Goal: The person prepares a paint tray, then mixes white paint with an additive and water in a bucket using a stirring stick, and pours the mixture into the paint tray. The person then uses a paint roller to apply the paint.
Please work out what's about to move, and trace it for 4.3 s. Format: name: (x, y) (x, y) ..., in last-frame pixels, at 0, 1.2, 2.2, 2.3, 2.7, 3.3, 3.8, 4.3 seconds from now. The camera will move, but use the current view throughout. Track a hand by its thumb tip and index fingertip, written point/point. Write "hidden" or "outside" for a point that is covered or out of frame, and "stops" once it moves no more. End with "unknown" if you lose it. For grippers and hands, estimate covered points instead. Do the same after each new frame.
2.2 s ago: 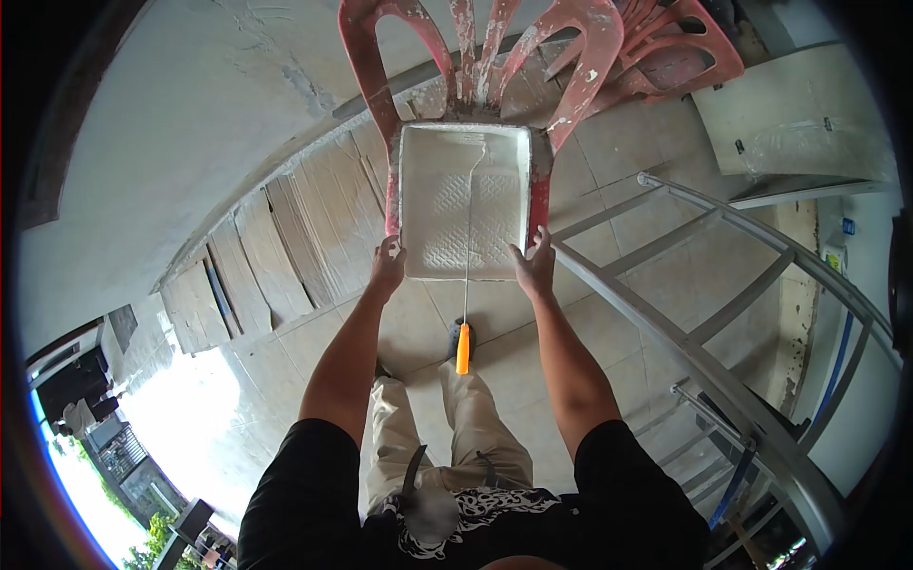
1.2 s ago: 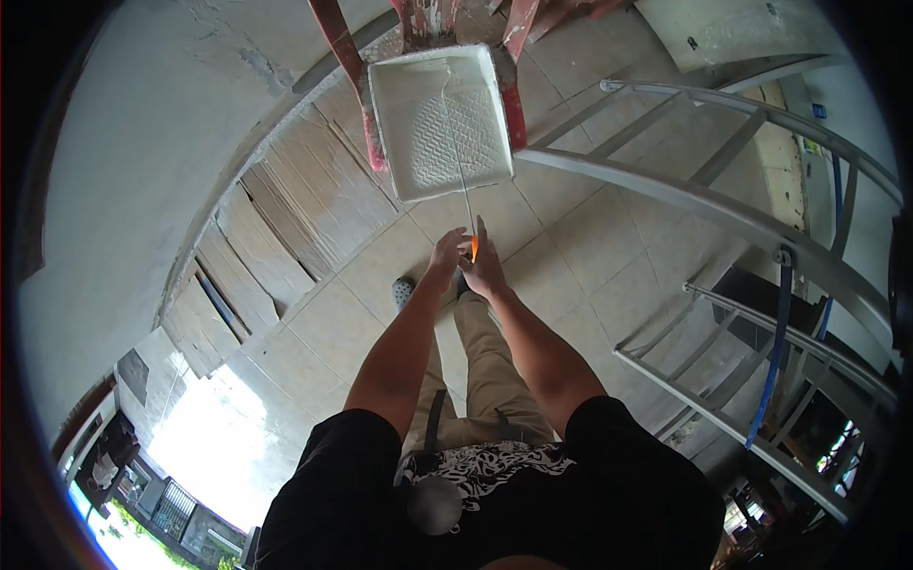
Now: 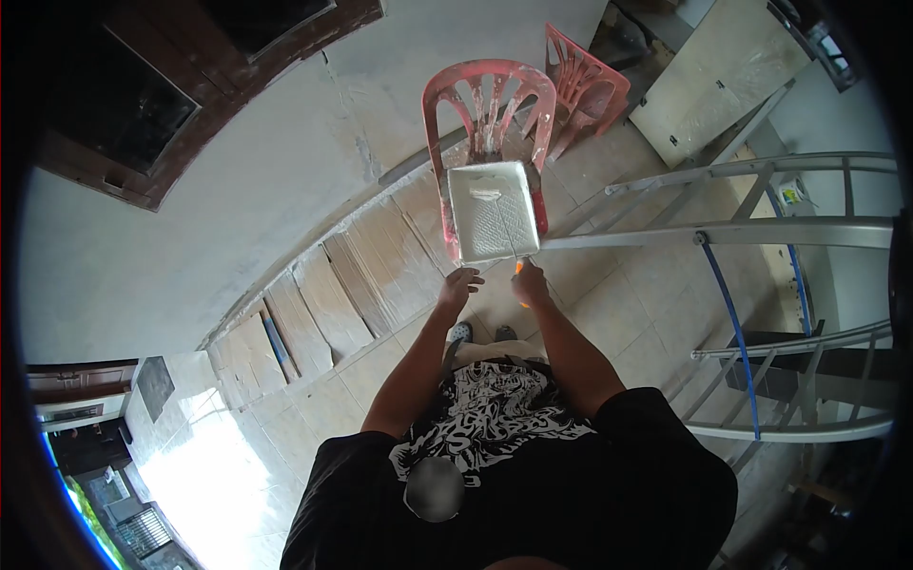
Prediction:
paint roller with orange handle: (505, 229) (499, 229) (507, 209) (507, 211) (485, 214) (498, 220) (485, 238) (495, 219)
left hand: (472, 270)/(479, 271) (466, 273)/(472, 277) (448, 274)/(454, 278) (446, 273)/(452, 277) (446, 272)/(453, 275) (476, 262)/(484, 265) (489, 274)/(496, 277) (466, 281)/(473, 283)
right hand: (515, 277)/(523, 263) (510, 271)/(514, 264) (499, 244)/(506, 244) (497, 244)/(503, 245) (478, 250)/(485, 249) (522, 272)/(529, 263) (508, 291)/(511, 280) (503, 266)/(507, 256)

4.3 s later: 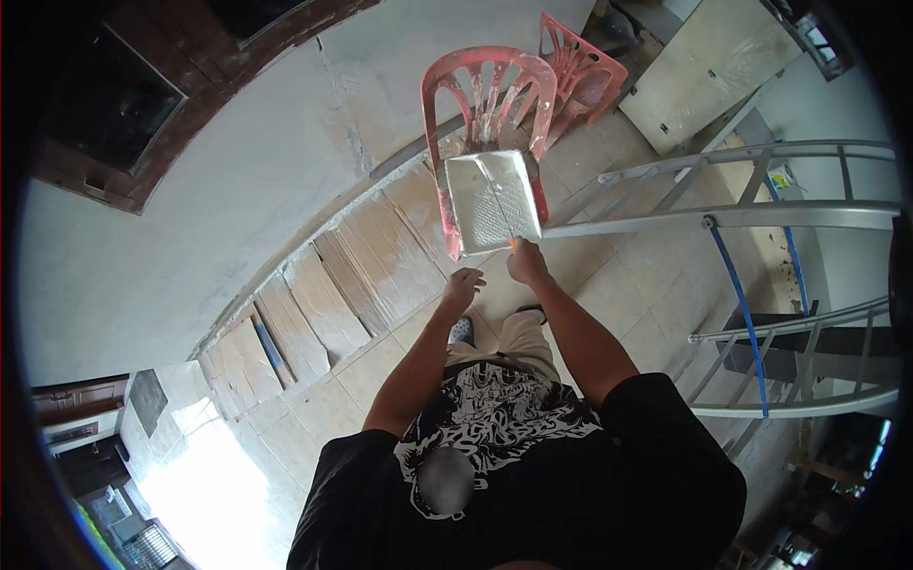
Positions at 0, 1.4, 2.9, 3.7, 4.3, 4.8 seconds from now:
paint roller with orange handle: (501, 208) (520, 205) (503, 195) (503, 217) (524, 235) (525, 207)
left hand: (476, 273)/(482, 274) (494, 253)/(499, 255) (470, 270)/(476, 273) (512, 263)/(517, 266) (512, 275)/(516, 280) (467, 281)/(472, 284)
right hand: (512, 256)/(515, 246) (528, 249)/(529, 247) (507, 237)/(510, 230) (535, 254)/(535, 240) (536, 274)/(530, 278) (530, 240)/(530, 244)

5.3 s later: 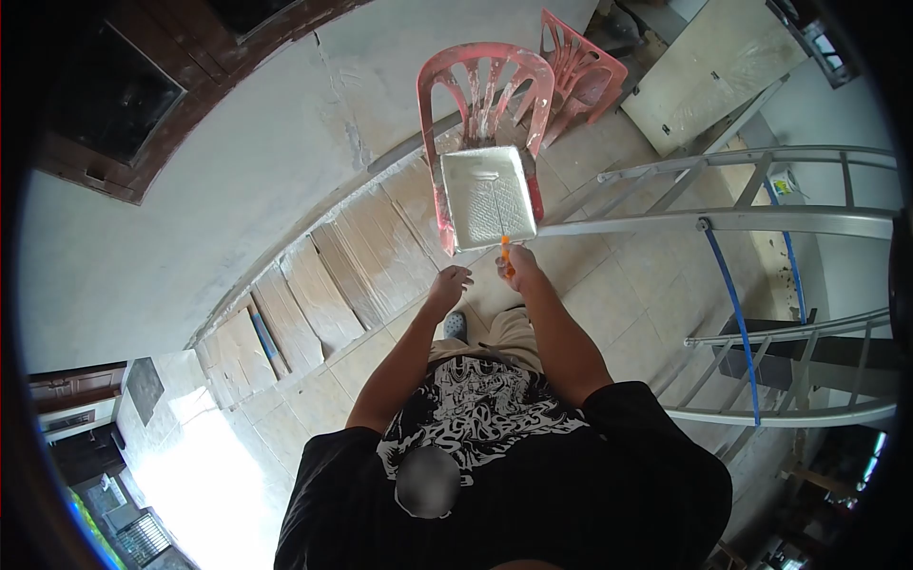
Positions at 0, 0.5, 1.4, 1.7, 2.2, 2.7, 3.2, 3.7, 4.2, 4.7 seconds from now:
paint roller with orange handle: (499, 214) (487, 208) (516, 204) (498, 213) (504, 221) (495, 206) (509, 214) (499, 216) (503, 230) (497, 230)
left hand: (464, 270)/(471, 273) (482, 268)/(487, 272) (488, 272)/(492, 277) (480, 271)/(484, 270) (484, 265)/(490, 267) (460, 269)/(467, 271) (487, 258)/(493, 262) (495, 268)/(498, 268) (503, 270)/(505, 270) (487, 271)/(491, 271)
right hand: (505, 241)/(505, 247) (502, 253)/(500, 258) (525, 236)/(520, 242) (501, 246)/(499, 252) (511, 259)/(505, 263) (496, 237)/(494, 246) (529, 270)/(535, 257) (502, 261)/(508, 255) (508, 270)/(511, 269) (502, 277)/(508, 272)

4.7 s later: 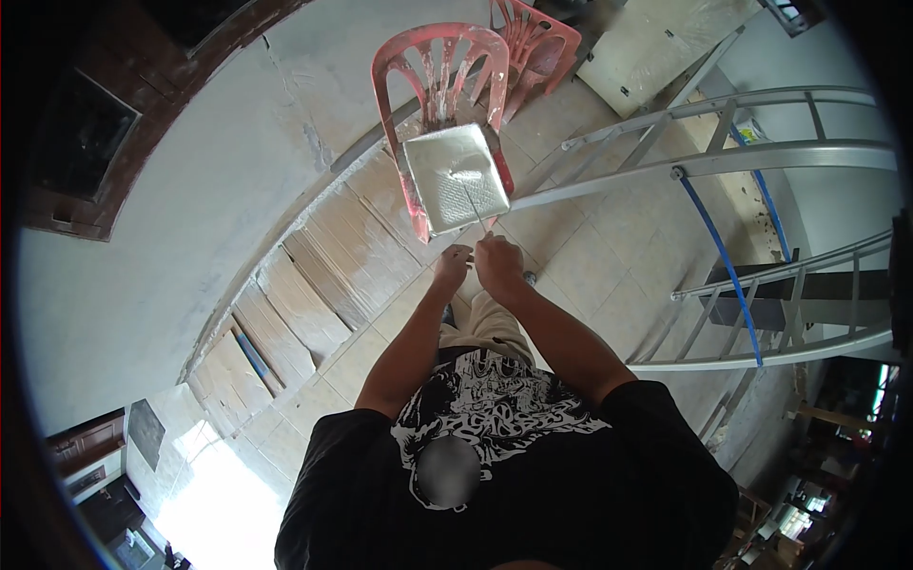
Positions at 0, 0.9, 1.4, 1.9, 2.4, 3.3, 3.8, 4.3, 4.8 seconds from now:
paint roller with orange handle: (472, 204) (469, 196) (472, 183) (465, 194) (481, 204) (485, 205) (510, 243) (501, 222) (512, 258)
left hand: (467, 248)/(472, 248) (460, 254)/(464, 255) (431, 267)/(436, 267) (448, 251)/(453, 251) (464, 259)/(470, 258) (470, 272)/(474, 271) (502, 285)/(505, 282) (506, 285)/(506, 280) (510, 301)/(512, 298)
right hand: (485, 250)/(490, 244) (485, 231)/(482, 238) (475, 210)/(475, 216) (491, 251)/(497, 235) (502, 259)/(513, 250) (497, 234)/(494, 241) (522, 272)/(519, 278) (506, 258)/(505, 260) (523, 294)/(520, 304)

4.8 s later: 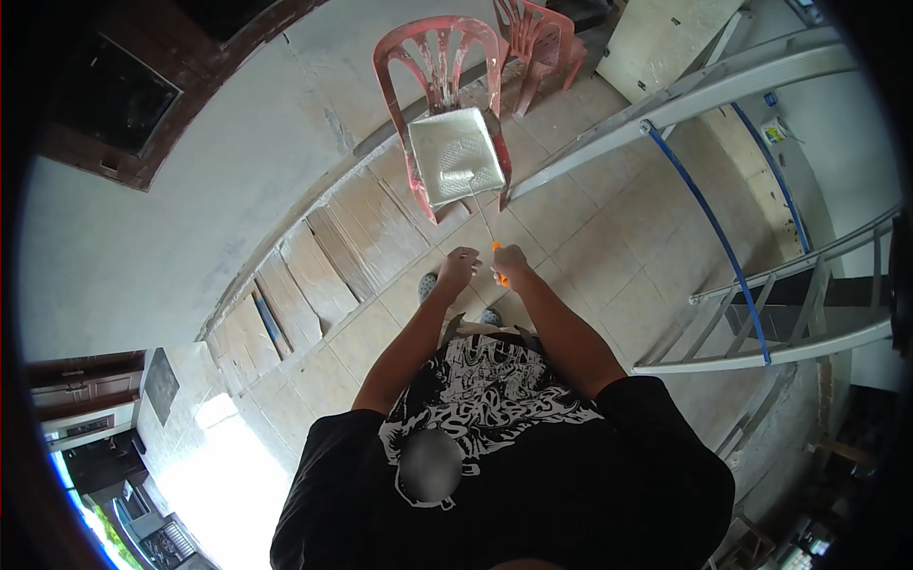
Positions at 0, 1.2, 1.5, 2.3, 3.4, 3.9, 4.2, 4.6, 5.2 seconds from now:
paint roller with orange handle: (482, 217) (490, 198) (501, 193) (434, 35) (412, 37) (392, 41) (377, 48) (356, 65) (310, 121)
white paint tray: (455, 155) (455, 155) (455, 155) (455, 155) (457, 157) (446, 159) (438, 156) (418, 164) (393, 176)
paint-splattered red plastic chair: (444, 107) (444, 107) (444, 107) (448, 92) (435, 96) (404, 101) (384, 114) (356, 138) (321, 177)
left hand: (472, 253)/(477, 253) (455, 244)/(459, 243) (451, 227)/(456, 228) (389, 86)/(379, 84) (365, 80)/(363, 92) (338, 111)/(337, 109) (325, 132)/(327, 124) (314, 171)/(308, 161) (281, 203)/(291, 214)
right hand: (492, 252)/(489, 262) (496, 254)/(499, 261) (508, 254)/(512, 264) (400, 88)/(400, 95) (376, 75)/(378, 78) (354, 93)/(354, 97) (339, 106)/(340, 110) (318, 134)/(321, 136) (284, 180)/(285, 184)

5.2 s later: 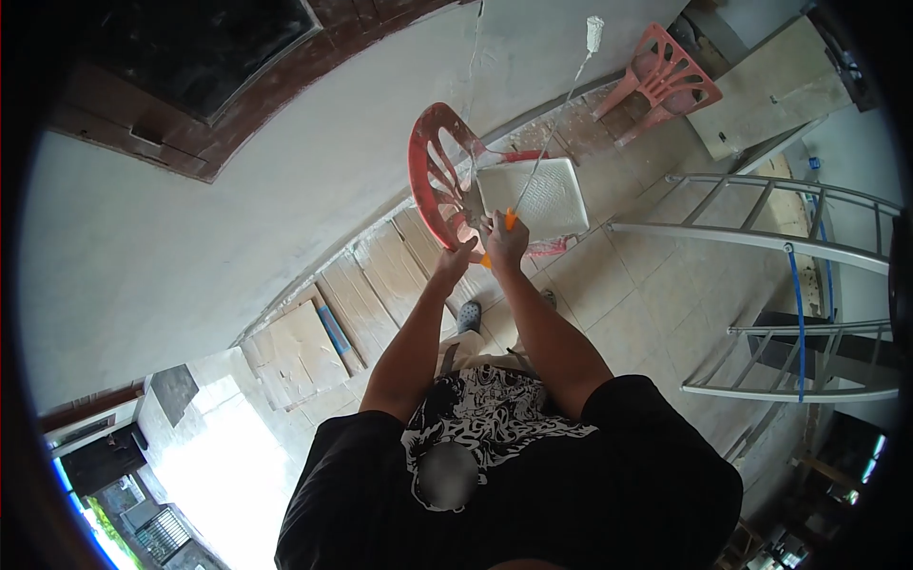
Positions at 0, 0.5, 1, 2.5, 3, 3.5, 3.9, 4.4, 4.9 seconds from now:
paint roller with orange handle: (546, 147) (511, 158) (491, 194) (671, 247) (774, 199) (791, 154) (811, 137) (825, 122) (834, 125)
white paint tray: (532, 199) (528, 202) (503, 219) (477, 229) (477, 229) (477, 229) hidden hidden hidden
paint-splattered red plastic chair: (472, 192) (463, 202) (433, 232) (413, 242) (413, 242) (413, 242) (413, 242) hidden hidden
left hand: (472, 236)/(473, 248) (444, 239)/(448, 247) (417, 292)/(421, 289) (596, 332)/(599, 326) (720, 239)/(725, 242) (766, 201)/(767, 199) (797, 173)/(794, 168) (807, 138)/(810, 141) (813, 130)/(815, 136)
right hand: (494, 211)/(488, 214) (466, 245)/(458, 248) (448, 283)/(442, 285) (602, 331)/(597, 338) (726, 245)/(715, 250) (763, 202)/(760, 204) (792, 178)/(792, 179) (799, 139)/(798, 139) (805, 123)/(809, 129)

